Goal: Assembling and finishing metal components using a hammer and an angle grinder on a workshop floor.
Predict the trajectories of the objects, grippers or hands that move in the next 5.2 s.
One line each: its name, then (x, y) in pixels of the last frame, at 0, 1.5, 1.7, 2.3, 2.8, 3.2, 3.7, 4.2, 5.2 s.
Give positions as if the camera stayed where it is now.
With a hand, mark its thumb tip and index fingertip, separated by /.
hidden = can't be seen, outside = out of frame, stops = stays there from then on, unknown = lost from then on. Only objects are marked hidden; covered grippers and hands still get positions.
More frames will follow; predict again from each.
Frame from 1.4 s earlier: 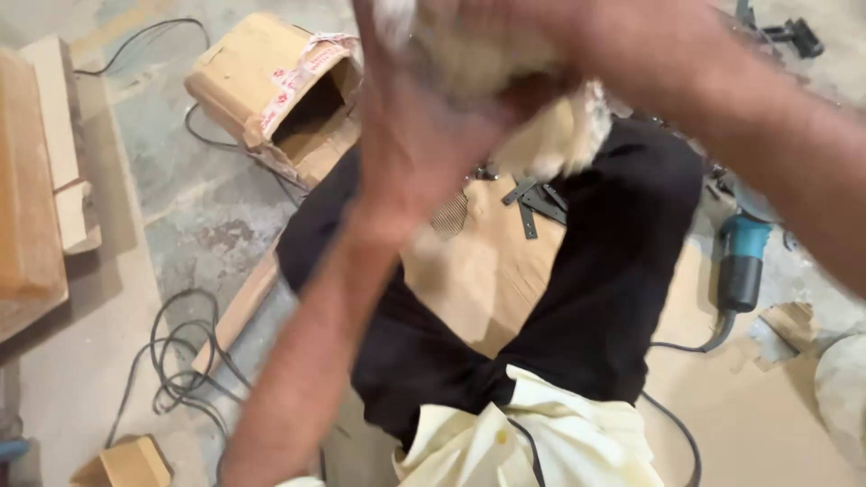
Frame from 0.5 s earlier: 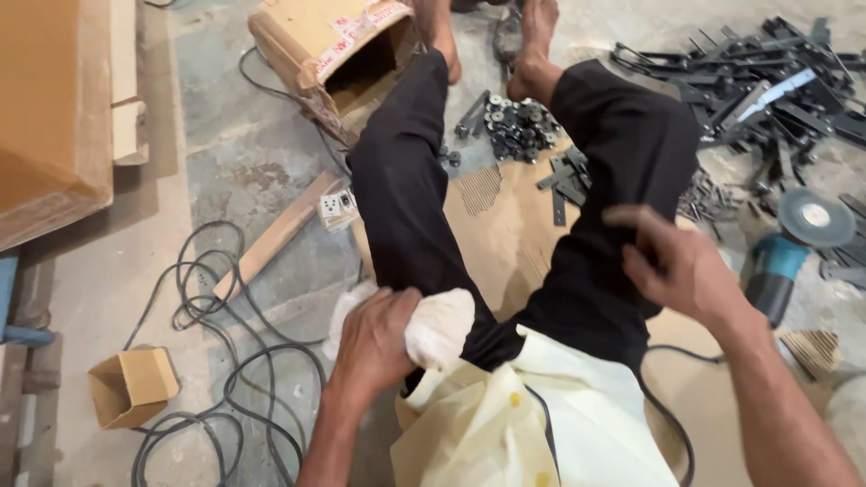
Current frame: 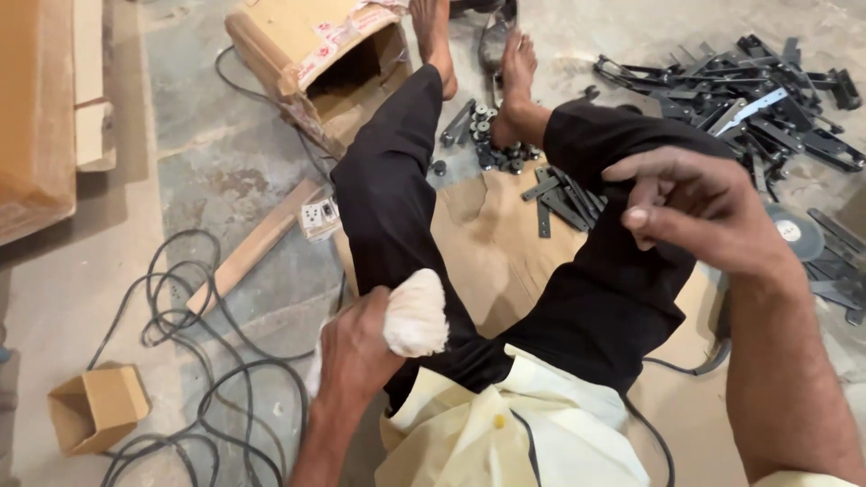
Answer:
white cloth rag: (403, 319) outside (129, 357) (676, 336) (318, 405) (327, 438) hidden hidden hidden
left hand: (408, 318)/(384, 303) outside (196, 360)/(130, 351) (599, 381)/(594, 368) (319, 402)/(307, 387) (318, 444)/(300, 433) (338, 275)/(331, 273) unknown

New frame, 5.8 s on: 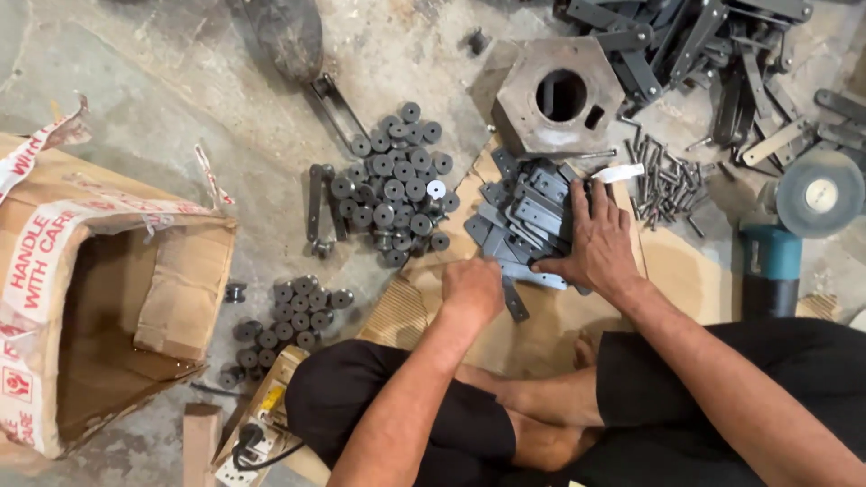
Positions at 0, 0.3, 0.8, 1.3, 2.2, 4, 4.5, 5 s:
left hand: (492, 284)/(485, 276) (494, 289)/(485, 273) (481, 318)/(475, 302) outside outside unknown
right hand: (536, 274)/(580, 181) (545, 281)/(591, 192) (631, 237)/(644, 223) (652, 230)/(675, 208) outside outside unknown

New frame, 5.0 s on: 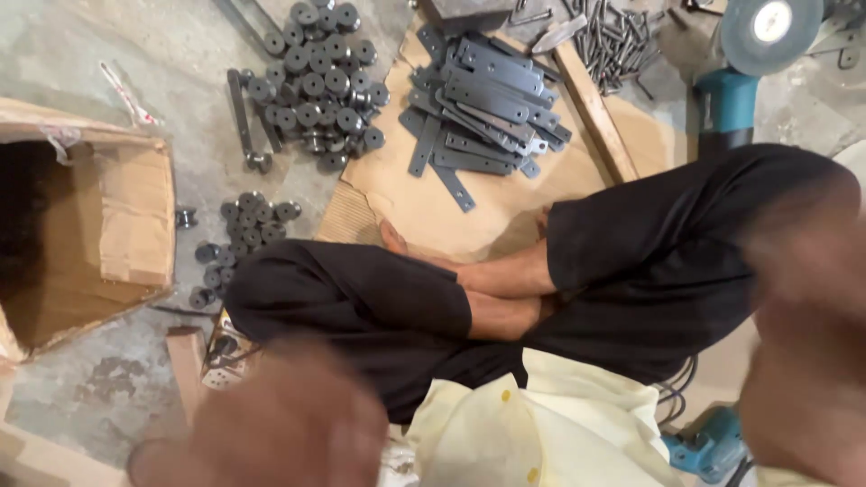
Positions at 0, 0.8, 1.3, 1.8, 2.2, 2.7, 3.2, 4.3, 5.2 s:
flat metal strip with holes: hidden hidden hidden hidden hidden hidden hidden (470, 94) (442, 73)
left hand: (393, 274)/(384, 266) (424, 124)/(414, 94) (431, 120)/(434, 96) (461, 140)/(467, 128) (451, 120)/(447, 117) (449, 126)/(436, 127) (448, 124)/(437, 117) (475, 117)/(483, 129) (419, 65)/(455, 90)

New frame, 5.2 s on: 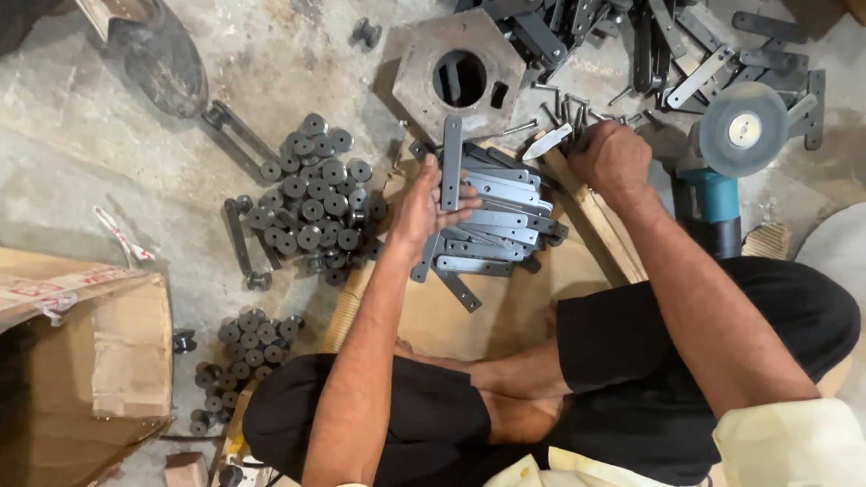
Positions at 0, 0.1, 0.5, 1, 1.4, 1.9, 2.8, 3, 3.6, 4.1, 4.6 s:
flat metal strip with holes: (451, 162) (451, 161) (452, 146) (430, 147) (415, 196) (595, 380) (546, 261) (538, 243) (494, 171) (470, 128) (473, 125)
small steel rivet pin: hidden hidden (529, 104) (516, 73) (843, 99) (738, 216) (678, 136) (663, 115) (645, 171) (560, 136) (487, 83)
left hand: (429, 159)/(463, 174) (437, 162)/(461, 173) (458, 163)/(465, 168) (423, 166)/(438, 176) (425, 225)/(438, 214) (596, 423)/(606, 391) (544, 286)/(559, 295) (527, 263)/(549, 269) (489, 196)/(503, 196) (471, 138)/(482, 151) (470, 139)/(485, 154)
right hand: (573, 145)/(586, 145) (578, 136)/(588, 133) (528, 117)/(537, 90) (511, 88)/(507, 70) (826, 109)/(849, 79) (732, 229)/(746, 197) (680, 129)/(696, 85) (655, 132)/(668, 93) (646, 176)/(657, 152) (560, 147)/(564, 131) (495, 77)/(499, 63)

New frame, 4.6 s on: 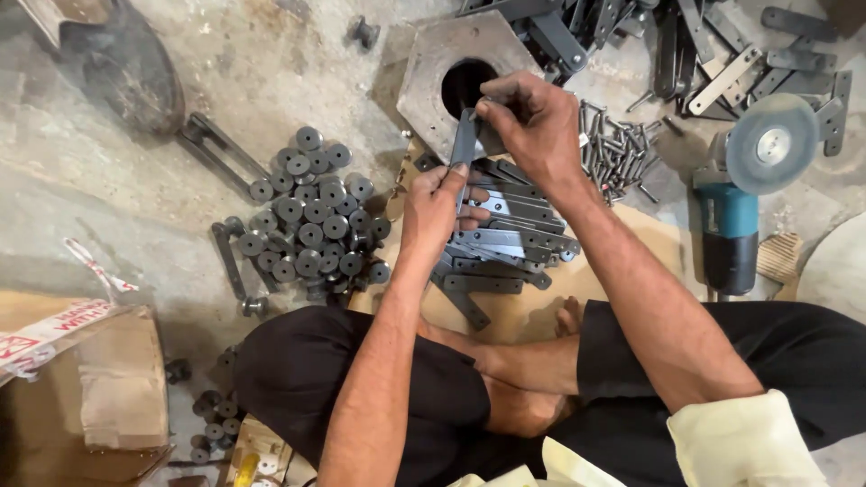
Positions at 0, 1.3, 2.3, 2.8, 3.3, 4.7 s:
wooden-handled hammer: hidden (594, 179) (617, 127) (521, 156) (516, 154) (583, 206)
flat metal strip with holes: (463, 149) (461, 147) (460, 148) (462, 139) (465, 150) (445, 109)
small steel rivet pin: (476, 111) (477, 113) (476, 113) hidden hidden (447, 73)
left hand: (460, 166)/(476, 178) (461, 163)/(473, 190) (461, 161)/(470, 194) (459, 162)/(468, 194) (465, 163)/(474, 193) (445, 146)/(468, 139)
right hand: (485, 105)/(489, 89) (606, 223)/(629, 211) (615, 198)/(608, 174) (545, 208)/(566, 191) (541, 209)/(569, 203) (602, 237)/(608, 207)

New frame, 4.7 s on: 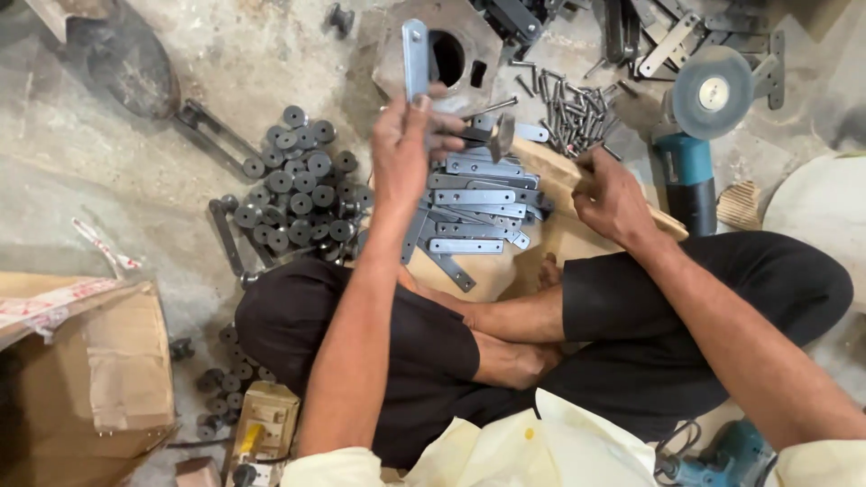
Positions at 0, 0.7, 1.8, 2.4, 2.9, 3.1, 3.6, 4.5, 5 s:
wooden-handled hammer: (555, 165) hidden hidden hidden hidden hidden (498, 186) stops
flat metal strip with holes: (415, 68) (63, 99) (423, 88) (448, 113) (418, 122) (419, 123) (423, 122) (424, 133) (425, 132)
small steel rivet pin: (414, 32) outside (437, 80) (461, 93) (433, 92) (434, 96) (437, 94) stops
round metal spacer roller: hidden hidden (465, 87) (471, 95) (432, 94) (434, 97) (437, 96) stops
flat metal strip with holes: hidden hidden hidden hidden hidden hidden hidden (455, 204) (489, 185)
left hand: (417, 101)/(439, 97) (69, 113)/(95, 88) (402, 86)/(429, 129) (436, 103)/(456, 142) (418, 122)/(434, 144) (415, 126)/(431, 147) (418, 126)/(432, 149) (421, 130)/(441, 146) (423, 132)/(441, 146)
right hand: (574, 193)/(578, 164) (456, 177)/(465, 161) (493, 90)/(476, 77) (474, 111)/(479, 80) (438, 108)/(443, 74) (491, 134)/(492, 117) (474, 210)/(471, 187) (479, 226)/(477, 201) (506, 196)/(510, 188)

